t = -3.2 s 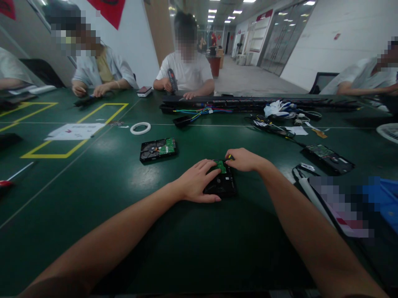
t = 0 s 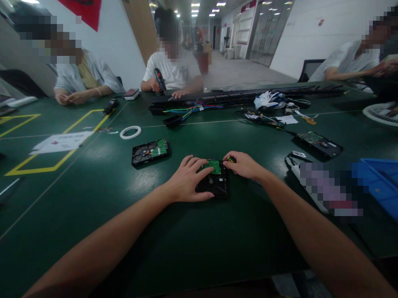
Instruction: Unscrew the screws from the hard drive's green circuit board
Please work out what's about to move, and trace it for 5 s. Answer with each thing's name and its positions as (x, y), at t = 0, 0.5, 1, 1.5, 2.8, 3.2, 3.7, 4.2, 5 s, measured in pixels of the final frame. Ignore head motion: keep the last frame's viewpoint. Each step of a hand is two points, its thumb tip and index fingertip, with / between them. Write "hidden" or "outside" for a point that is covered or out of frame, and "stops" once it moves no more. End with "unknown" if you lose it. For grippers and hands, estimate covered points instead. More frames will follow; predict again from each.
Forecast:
black and yellow screwdriver: (232, 160) (232, 160) (237, 153) (243, 144) (240, 144) (238, 146) (238, 145) (237, 146) (233, 149)
right hand: (224, 162)/(223, 162) (224, 163)/(223, 162) (228, 157)/(226, 157) (241, 142)/(249, 131) (235, 150)/(244, 131) (232, 153)/(242, 134) (232, 153)/(243, 133) (235, 151)/(244, 134) (230, 156)/(236, 137)

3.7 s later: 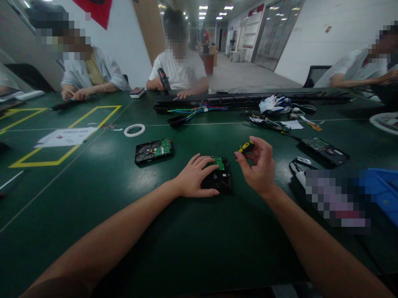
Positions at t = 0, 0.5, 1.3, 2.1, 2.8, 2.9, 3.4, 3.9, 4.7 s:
right hand: (238, 156)/(250, 137) (241, 154)/(251, 138) (235, 159)/(243, 140) stops

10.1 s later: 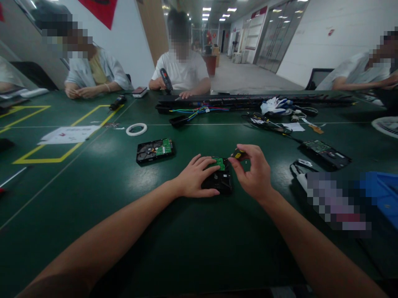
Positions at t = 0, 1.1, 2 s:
right hand: (234, 160)/(237, 146) (235, 159)/(238, 143) (242, 158)/(238, 142)

